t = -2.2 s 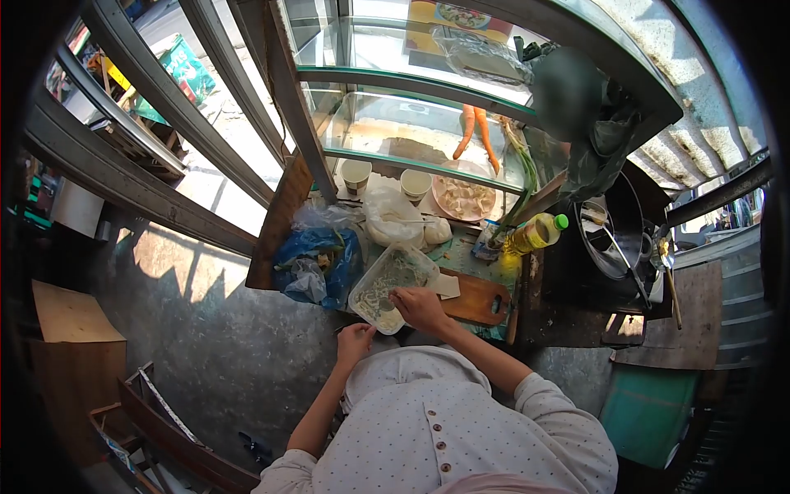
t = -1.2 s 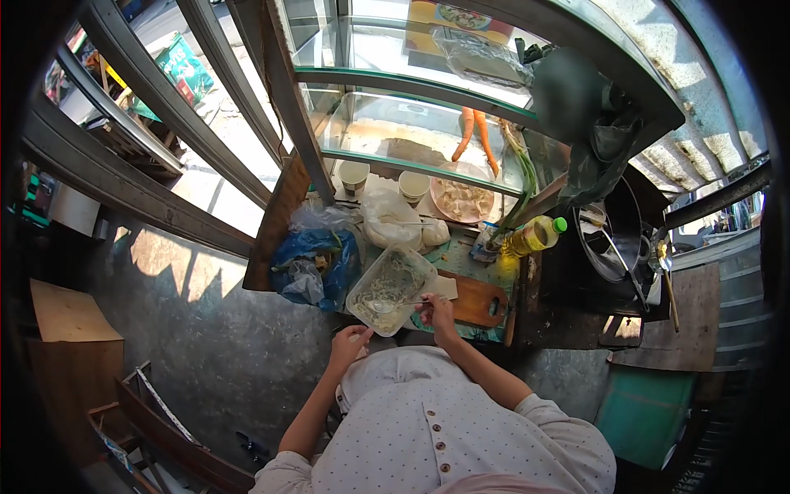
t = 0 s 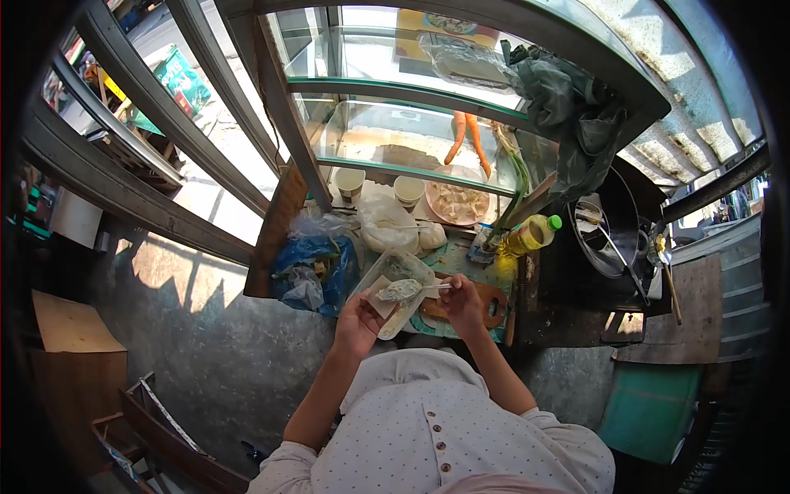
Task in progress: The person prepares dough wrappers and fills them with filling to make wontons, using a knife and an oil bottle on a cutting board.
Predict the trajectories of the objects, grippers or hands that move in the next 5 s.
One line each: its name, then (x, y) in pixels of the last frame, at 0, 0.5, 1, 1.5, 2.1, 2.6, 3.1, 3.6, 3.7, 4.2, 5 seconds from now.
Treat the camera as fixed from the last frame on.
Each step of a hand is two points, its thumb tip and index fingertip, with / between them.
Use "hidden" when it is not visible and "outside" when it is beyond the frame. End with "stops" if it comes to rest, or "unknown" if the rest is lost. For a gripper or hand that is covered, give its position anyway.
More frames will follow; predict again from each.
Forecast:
metal spoon: (421, 288) (440, 274) hidden hidden hidden hidden hidden hidden hidden hidden hidden
square wonton wrapper: (381, 298) (369, 295) (393, 294) (405, 294) (410, 271) (418, 280) (419, 284) (419, 285) (419, 285) (423, 284) (462, 206)
left hand: (366, 290)/(378, 285) (351, 291)/(363, 287) (380, 286)/(396, 281) (394, 288)/(407, 278) (408, 289)/(407, 273) (412, 295)/(414, 274) (412, 294)/(413, 279) (414, 295)/(413, 282) (414, 295)/(413, 282) (418, 294)/(419, 280) (393, 292)/(393, 280)
right hand: (464, 277)/(458, 288) (476, 276)/(469, 283) (409, 310)/(404, 297) (413, 299)/(409, 286) (422, 283)/(419, 275) (427, 284)/(426, 275) (426, 289)/(423, 281) (425, 292)/(424, 283) (425, 292)/(425, 284) (428, 291)/(428, 283) (459, 206)/(465, 206)

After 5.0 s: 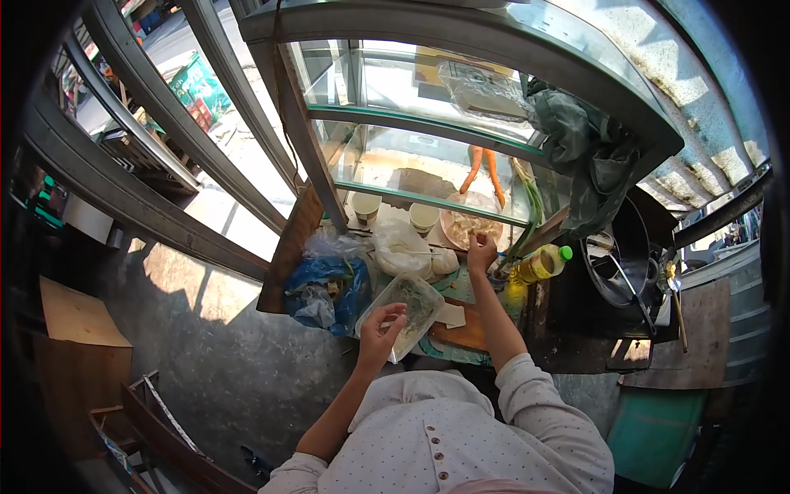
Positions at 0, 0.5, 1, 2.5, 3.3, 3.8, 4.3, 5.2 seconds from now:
metal spoon: hidden hidden hidden (398, 337) (407, 341) (415, 314) (433, 305) (451, 308)
square wonton wrapper: (452, 315) (449, 312) (448, 316) (369, 356) (370, 358) (362, 345) (398, 320) (397, 320)
left hand: (403, 319)/(404, 307) (405, 319)/(407, 310) (413, 326)/(415, 317) (384, 358)/(375, 359) (388, 361)/(374, 359) (355, 337)/(365, 337) (383, 306)/(398, 304) (383, 309)/(395, 305)
right hand: (473, 234)/(478, 233) (452, 315)/(458, 299) (453, 320)/(458, 311) (403, 338)/(405, 337) (418, 332)/(413, 339) (454, 309)/(436, 314) (477, 307)/(464, 314) (488, 310)/(482, 317)

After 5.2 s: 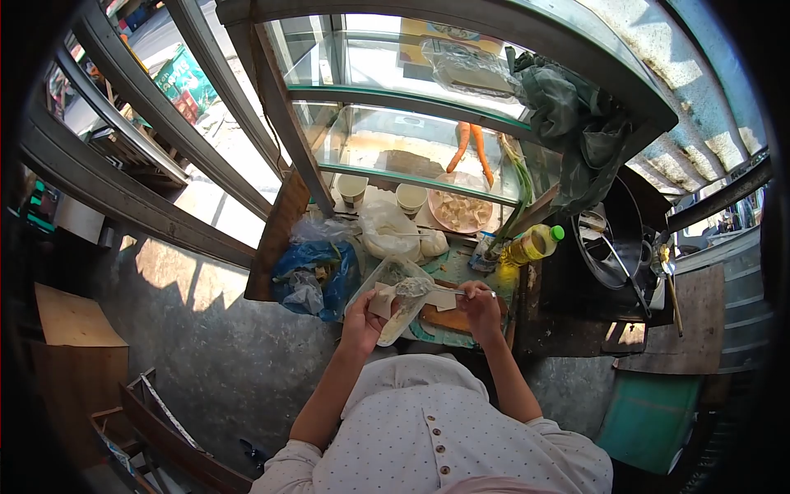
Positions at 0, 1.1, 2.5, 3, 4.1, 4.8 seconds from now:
square wonton wrapper: (381, 301) (402, 300) (413, 284) (413, 288) (421, 296) (457, 228)
left hand: (370, 291)/(383, 287) (394, 290)/(409, 284) (409, 296)/(407, 279) (407, 295)/(409, 284) (415, 305)/(415, 292) (393, 304)/(397, 299)
right hand: (478, 290)/(472, 298) (411, 305)/(405, 294) (419, 292)/(421, 288) (418, 296)/(419, 288) (426, 301)/(425, 296) (451, 235)/(459, 228)

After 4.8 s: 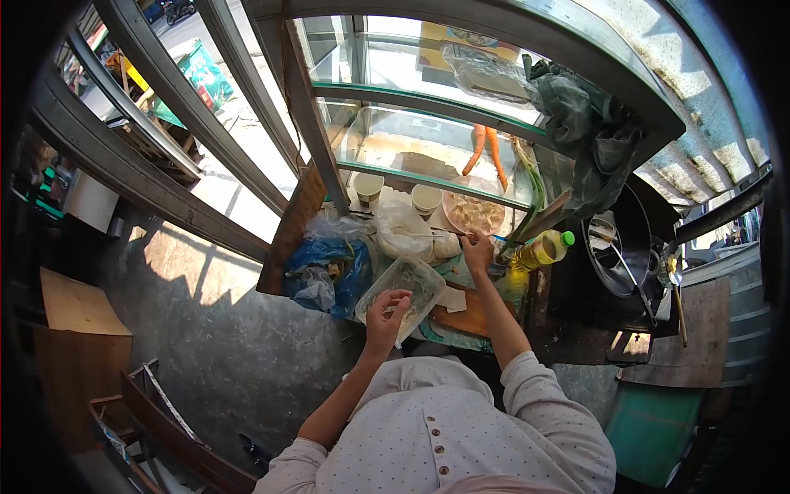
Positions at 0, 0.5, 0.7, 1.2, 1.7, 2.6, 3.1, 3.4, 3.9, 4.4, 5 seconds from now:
metal spoon: hidden hidden hidden hidden hidden (396, 317) (396, 326) (403, 323) (408, 304) (423, 295) (429, 301)
square wonton wrapper: (453, 299) (452, 295) (449, 297) (451, 292) (377, 313) (378, 342) (379, 342) (380, 342) (370, 336) (385, 302) (381, 304)
left hand: (406, 301)/(410, 296) (410, 303)/(414, 299) (409, 303)/(414, 301) (405, 305)/(409, 300) (377, 306)/(381, 302) (381, 338)/(383, 340) (380, 338)/(382, 339) (382, 338)/(384, 339) (367, 329)/(374, 328) (367, 291)/(383, 290) (367, 293)/(382, 286)
right hand: (464, 237)/(472, 231) (447, 298)/(452, 285) (447, 298)/(451, 286) (451, 294)/(458, 289) (408, 319)/(398, 310) (400, 319)/(402, 318) (398, 329)/(402, 329) (410, 318)/(409, 326) (439, 295)/(426, 300) (469, 298)/(451, 303) (466, 314)/(453, 314)

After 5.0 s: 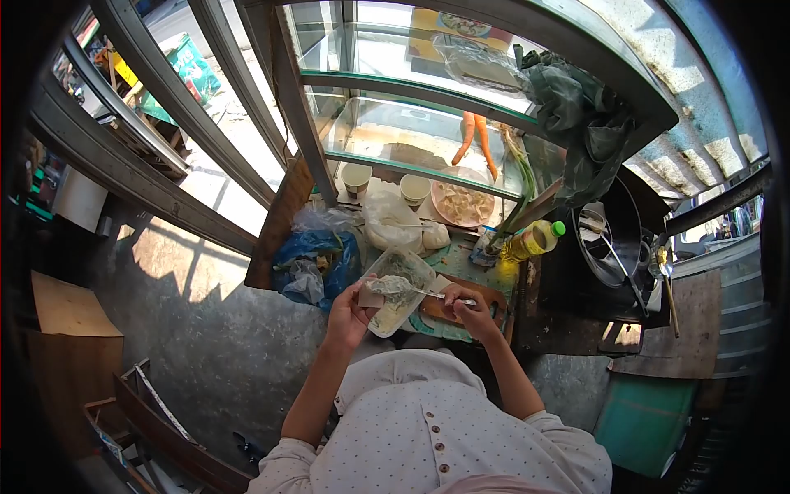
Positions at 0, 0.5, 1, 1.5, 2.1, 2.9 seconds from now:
metal spoon: (420, 291) (403, 310) hidden hidden hidden hidden
square wonton wrapper: (372, 294) (367, 286) (403, 296) (416, 283) (425, 281) (424, 291)
left hand: (357, 284)/(372, 277) (352, 277)/(367, 273) (395, 286)/(406, 279) (419, 305)/(414, 278) (414, 297)/(417, 281) (416, 299)/(416, 288)
right hand: (458, 304)/(445, 305) (412, 321)/(407, 311) (412, 297)/(405, 290) (433, 284)/(425, 280) (431, 289)/(429, 283) (429, 298)/(428, 291)

